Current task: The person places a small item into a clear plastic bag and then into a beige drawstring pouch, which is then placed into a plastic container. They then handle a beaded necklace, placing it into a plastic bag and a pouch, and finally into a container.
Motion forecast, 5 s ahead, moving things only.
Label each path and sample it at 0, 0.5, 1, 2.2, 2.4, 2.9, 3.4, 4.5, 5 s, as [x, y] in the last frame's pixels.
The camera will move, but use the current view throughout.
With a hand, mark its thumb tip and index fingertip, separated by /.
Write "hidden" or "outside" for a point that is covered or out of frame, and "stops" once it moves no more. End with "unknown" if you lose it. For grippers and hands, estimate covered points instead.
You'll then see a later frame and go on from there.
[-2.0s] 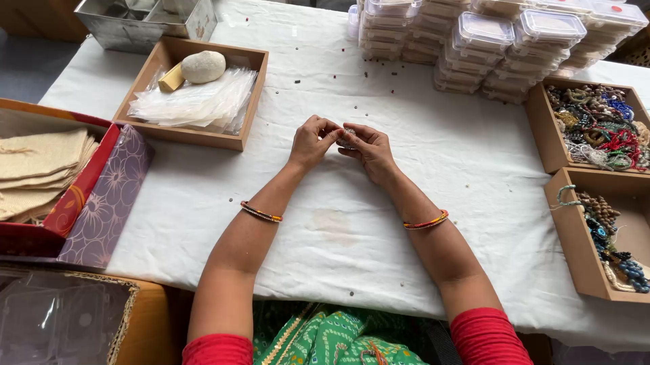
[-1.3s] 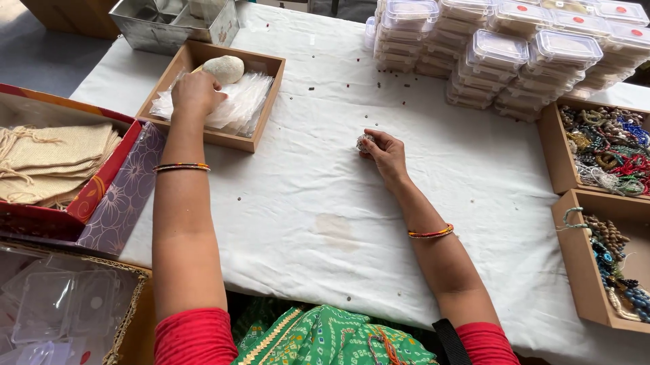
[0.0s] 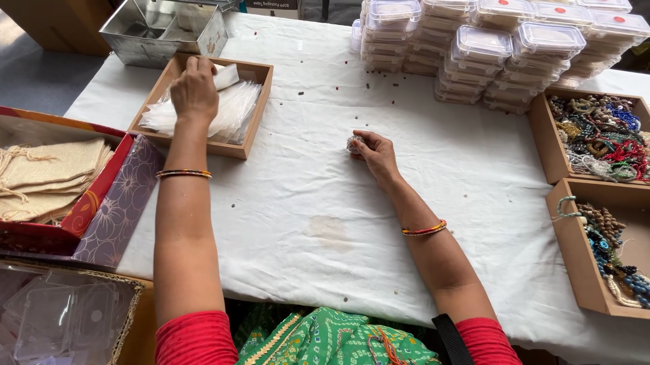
small silvery beaded jewelry piece: [353, 145] [369, 126] [345, 129] [356, 135] [357, 135] [348, 140] [350, 136] hidden [368, 146]
small clear plastic zip bag: [223, 77] [337, 143] [335, 144] [343, 153] [344, 154] [343, 146] [351, 151] [351, 140] [363, 121]
left hand: [208, 74]/[208, 71] [338, 113]/[342, 96] [345, 130]/[340, 124] [343, 135]/[352, 132] [341, 133]/[353, 132] [339, 122]/[348, 121] [352, 154]/[362, 139] [363, 124]/[364, 114] [346, 136]/[352, 110]
right hand: [353, 141]/[352, 131] [372, 125]/[374, 115] [349, 132]/[347, 117] [358, 137]/[351, 122] [358, 134]/[352, 122] [354, 138]/[342, 133] [352, 137]/[349, 123] [356, 141]/[359, 136] [368, 121]/[376, 120]

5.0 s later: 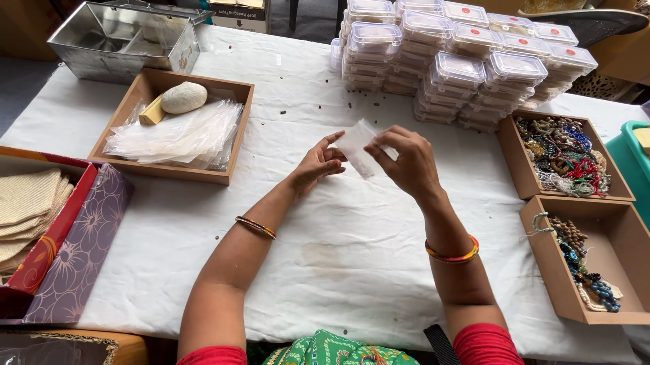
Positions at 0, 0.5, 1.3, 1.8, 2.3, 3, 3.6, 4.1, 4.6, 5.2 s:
small silvery beaded jewelry piece: [367, 172] [335, 164] [337, 165] [326, 161] [333, 155] [336, 165] [330, 164] [337, 163] [334, 167] [332, 164]
small clear plastic zip bag: [361, 148] [353, 142] [355, 146] [348, 157] [352, 138] [352, 147] [339, 161] [347, 156] [346, 169] [345, 162]
left hand: [342, 162]/[342, 132] [332, 144]/[337, 142] [334, 147]/[335, 148] [328, 148]/[332, 144] [330, 152]/[334, 146] [344, 168]/[342, 152] [331, 151]/[330, 153] [333, 151]/[336, 148] [336, 169]/[337, 157] [332, 168]/[333, 159]
right hand: [366, 148]/[373, 147] [367, 138]/[376, 114] [368, 140]/[371, 140] [372, 149]/[376, 143] [392, 131]/[385, 127] [353, 154]/[352, 145] [335, 172]/[335, 159] [341, 162]/[337, 157] [353, 161]/[347, 156] [352, 158]/[358, 133]

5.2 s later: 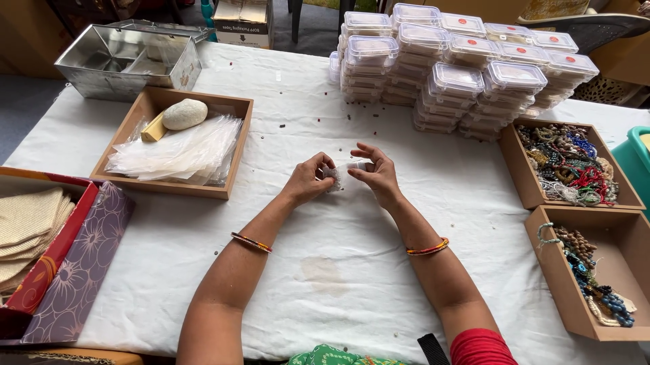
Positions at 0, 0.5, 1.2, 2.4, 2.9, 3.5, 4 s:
small clear plastic zip bag: [344, 173] [344, 175] [330, 167] [335, 167] [334, 170] [338, 180] [339, 182]
left hand: [332, 180]/[333, 171] [340, 173]/[333, 157] [319, 163]/[333, 147] [339, 173]/[342, 159] [333, 174]/[329, 163] [58, 160]/[10, 147] [72, 209]/[32, 206]
right hand: [351, 169]/[356, 145] [341, 172]/[346, 150] [334, 178]/[326, 169] [343, 172]/[340, 161] [347, 170]/[336, 165] [348, 175]/[336, 176] [348, 178]/[337, 178]

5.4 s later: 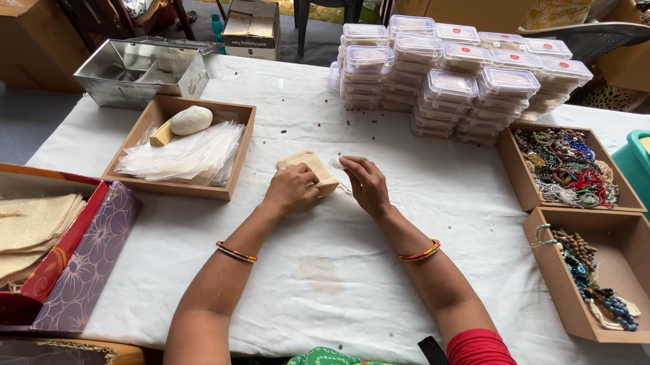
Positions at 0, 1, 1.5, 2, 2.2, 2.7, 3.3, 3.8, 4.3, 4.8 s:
beige drawstring pouch: [309, 171] [309, 165] [310, 166] [327, 156] [311, 162] [321, 164] [331, 166] [330, 166] [324, 170] [326, 172]
left hand: [317, 189]/[313, 181] [320, 176]/[317, 148] [339, 184]/[332, 167] [328, 168]/[325, 164] [323, 168]/[328, 167] [318, 163]/[333, 169] [315, 168]/[313, 169] [337, 203]/[330, 165] [320, 187]/[321, 178] [319, 189]/[327, 173]
right hand: [344, 169]/[341, 159] [332, 189]/[324, 184] [338, 183]/[342, 178] [345, 174]/[351, 168] [333, 183]/[343, 165] [328, 191]/[330, 189] [316, 203]/[325, 169] [322, 202]/[325, 179] [317, 201]/[317, 190] [313, 209]/[319, 195]

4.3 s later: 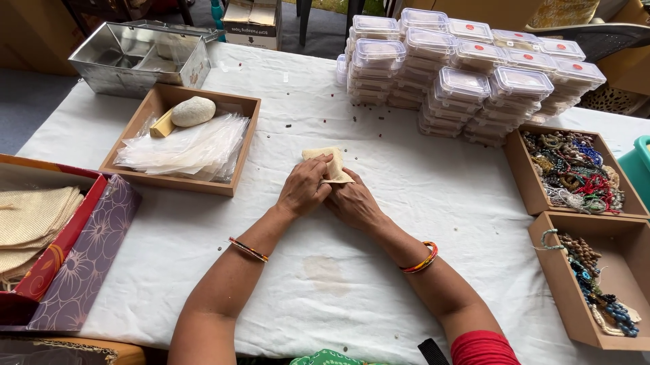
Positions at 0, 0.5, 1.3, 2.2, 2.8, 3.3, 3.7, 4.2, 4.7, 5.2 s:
beige drawstring pouch: [328, 165] [330, 168] [332, 176] [349, 174] [346, 174] [344, 171] [345, 165] [333, 187] [337, 176] [339, 184]
left hand: [323, 183]/[325, 174] [322, 185]/[330, 168] [329, 191]/[325, 182] [347, 185]/[341, 160] [337, 176]/[335, 172] [335, 176]/[336, 163] [337, 177]/[332, 171] [317, 196]/[319, 195] [319, 172]/[316, 174] [326, 198]/[320, 198]
right hand: [321, 197]/[320, 186] [316, 205]/[323, 190] [339, 210]/[331, 173] [358, 164]/[353, 165] [344, 172]/[343, 160] [344, 175]/[345, 165] [343, 178]/[341, 172] [345, 204]/[335, 196] [351, 172]/[349, 175] [361, 174]/[359, 175]

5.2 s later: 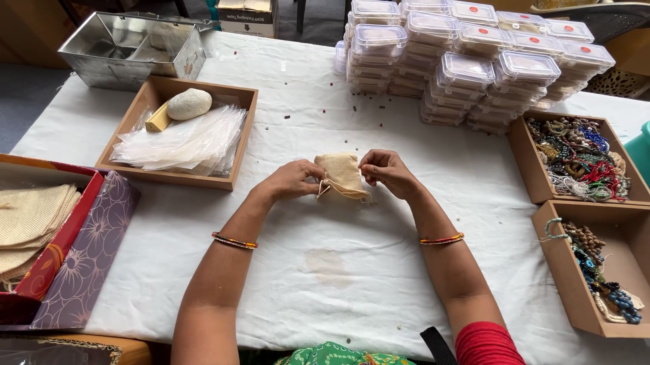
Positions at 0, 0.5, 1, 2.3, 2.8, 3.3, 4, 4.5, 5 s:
beige drawstring pouch: [341, 176] [343, 172] [337, 174] [339, 172] [335, 189] [342, 177] stops
left hand: [328, 191]/[322, 190] [321, 171]/[322, 172] [324, 187]/[323, 182] [334, 180]/[331, 157] [326, 181]/[331, 181] [336, 179]/[331, 166] [339, 185]/[329, 166] [339, 189]/[329, 169] [339, 187]/[333, 171]
right hand: [363, 166]/[362, 167] [371, 175]/[374, 172] [353, 172]/[346, 168] [344, 182]/[342, 176] [345, 194]/[338, 180] [350, 169]/[346, 167] [358, 159]/[354, 152] [362, 149]/[357, 153] [347, 160]/[335, 162]

